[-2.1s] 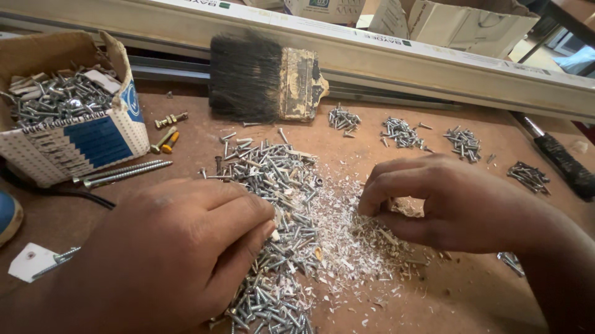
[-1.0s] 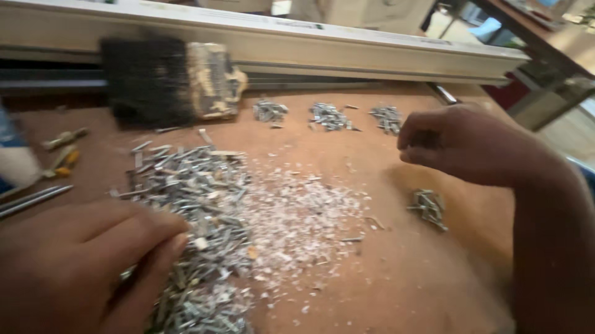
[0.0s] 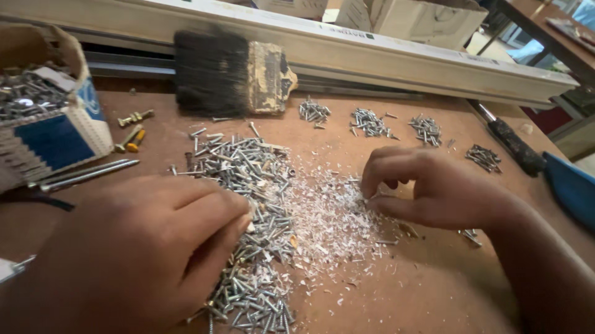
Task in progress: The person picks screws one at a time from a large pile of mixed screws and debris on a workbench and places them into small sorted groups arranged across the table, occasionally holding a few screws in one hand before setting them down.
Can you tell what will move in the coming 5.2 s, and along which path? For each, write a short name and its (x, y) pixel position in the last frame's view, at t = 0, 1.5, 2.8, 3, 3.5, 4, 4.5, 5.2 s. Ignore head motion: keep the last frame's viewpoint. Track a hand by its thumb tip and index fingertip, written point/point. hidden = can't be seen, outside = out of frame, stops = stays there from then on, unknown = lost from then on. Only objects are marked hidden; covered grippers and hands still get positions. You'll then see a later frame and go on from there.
left hand: (242, 233)/(232, 219) (224, 217)/(228, 208) (227, 221)/(228, 214) (228, 224)/(228, 215) (227, 220)/(227, 210) (225, 222)/(224, 213) (225, 225)/(223, 208) (233, 230)/(231, 217)
right hand: (378, 206)/(376, 198) (502, 142)/(498, 137) (428, 116)/(422, 110) (441, 102)/(437, 97) (413, 111)/(399, 112) (417, 111)/(406, 115) (445, 115)/(431, 97) (358, 129)/(353, 116)

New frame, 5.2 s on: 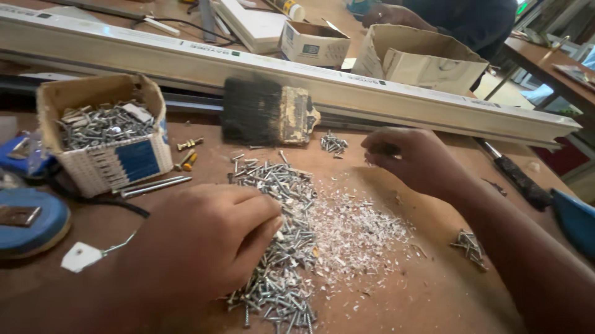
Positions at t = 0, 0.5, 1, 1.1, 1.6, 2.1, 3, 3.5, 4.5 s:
left hand: (276, 230)/(274, 221) (268, 219)/(261, 215) (273, 212)/(265, 209) (270, 210)/(259, 210) (268, 214)/(255, 215) (270, 209)/(257, 210) (278, 209)/(274, 199) (278, 213)/(276, 204) (278, 220)/(274, 209)
right hand: (372, 160)/(368, 149) (331, 143)/(326, 142) (312, 157)/(275, 159) (301, 156)/(269, 160) (302, 171)/(297, 164) (309, 179)/(306, 169) (325, 187)/(319, 175) (332, 177)/(329, 167) (342, 162)/(329, 148)

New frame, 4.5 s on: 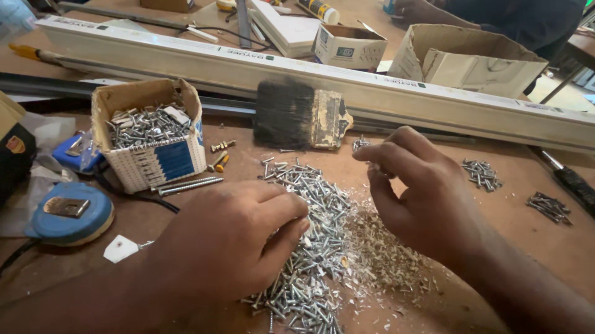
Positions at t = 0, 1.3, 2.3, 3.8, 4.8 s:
flat white plastic strip: hidden (315, 219) (297, 197) (287, 185) (288, 187)
left hand: (302, 231)/(299, 219) (305, 232)/(313, 203) (293, 212)/(298, 182) (287, 197)/(295, 172) (288, 199)/(295, 173)
right hand: (375, 171)/(360, 155) (325, 240)/(338, 204) (375, 164)/(371, 156) (347, 199)/(343, 190) (339, 193)/(337, 175)

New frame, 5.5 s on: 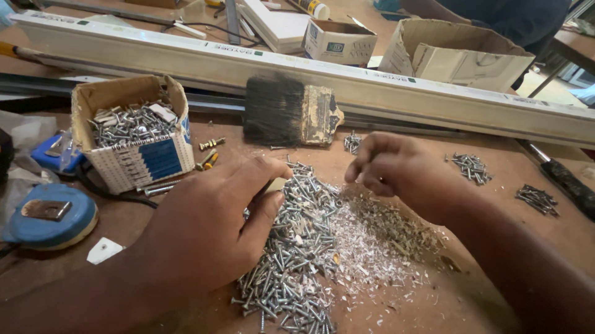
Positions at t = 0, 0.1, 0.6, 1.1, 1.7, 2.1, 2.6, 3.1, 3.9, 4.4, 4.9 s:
flat white plastic strip: (276, 185) (275, 185) (277, 186) (277, 185) (276, 186) (274, 188) (265, 188) (264, 189) (266, 188) stops
left hand: (276, 198)/(284, 172) (276, 199)/(283, 173) (278, 199)/(284, 172) (277, 197)/(284, 173) (277, 200)/(282, 174) (274, 204)/(279, 177) stops
right hand: (366, 172)/(363, 169) (381, 159)/(366, 160) (341, 193)/(336, 177) (347, 186)/(345, 181) (438, 133)/(428, 149) (485, 170)/(468, 164) (500, 164)/(490, 155) (494, 157)/(480, 149) (447, 156)/(454, 155) (460, 148)/(449, 144) (434, 158)/(429, 147)

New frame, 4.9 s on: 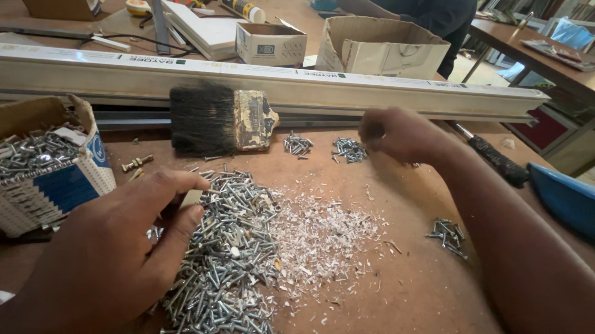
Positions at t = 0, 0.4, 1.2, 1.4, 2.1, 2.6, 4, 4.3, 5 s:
flat white plastic strip: (192, 198) (190, 199) (187, 200) (190, 199) hidden hidden (102, 275) stops
left hand: (192, 217)/(197, 185) (192, 218)/(195, 187) (191, 218)/(193, 188) (192, 220)/(193, 191) (139, 183)/(160, 154) (124, 207)/(130, 193) (138, 197)/(158, 172) (151, 188)/(164, 185) (144, 192)/(157, 182)
right hand: (370, 146)/(364, 136) (378, 144)/(371, 142) (411, 123)/(406, 122) (372, 129)/(373, 127) (334, 135)/(331, 119) (214, 162)/(212, 162) (218, 118)/(221, 117) (264, 154)/(251, 154) (232, 127)/(238, 142)

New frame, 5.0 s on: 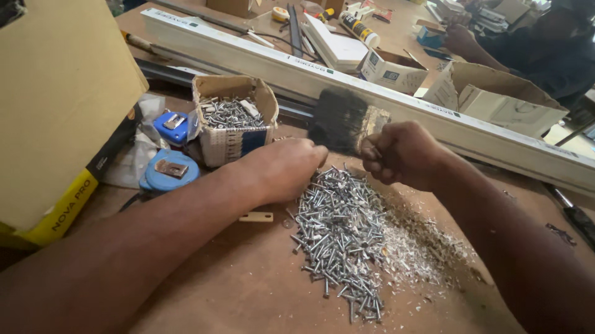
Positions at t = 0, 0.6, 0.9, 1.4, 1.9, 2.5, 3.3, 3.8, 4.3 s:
small bunch of silver screws: (377, 154) (456, 231) (462, 237) (459, 233) (466, 224) (464, 230) (441, 256) (433, 267) (434, 276)
a few silver screws: hidden hidden hidden hidden hidden (373, 170) (423, 223) (438, 230) hidden
left hand: (305, 170)/(312, 166) (317, 174)/(325, 168) (409, 209)/(415, 197) (409, 215)/(418, 189) (381, 197)/(383, 193) (377, 160)/(380, 170) (423, 210)/(431, 214) (440, 239)/(451, 235) (430, 255)/(460, 248)
right hand: (379, 143)/(379, 155) (450, 234)/(441, 239) (477, 197)/(442, 228) (491, 186)/(438, 222) (502, 179)/(453, 213) (500, 185)/(449, 216) (476, 204)/(426, 236) (467, 205)/(411, 244) (464, 206)/(406, 250)

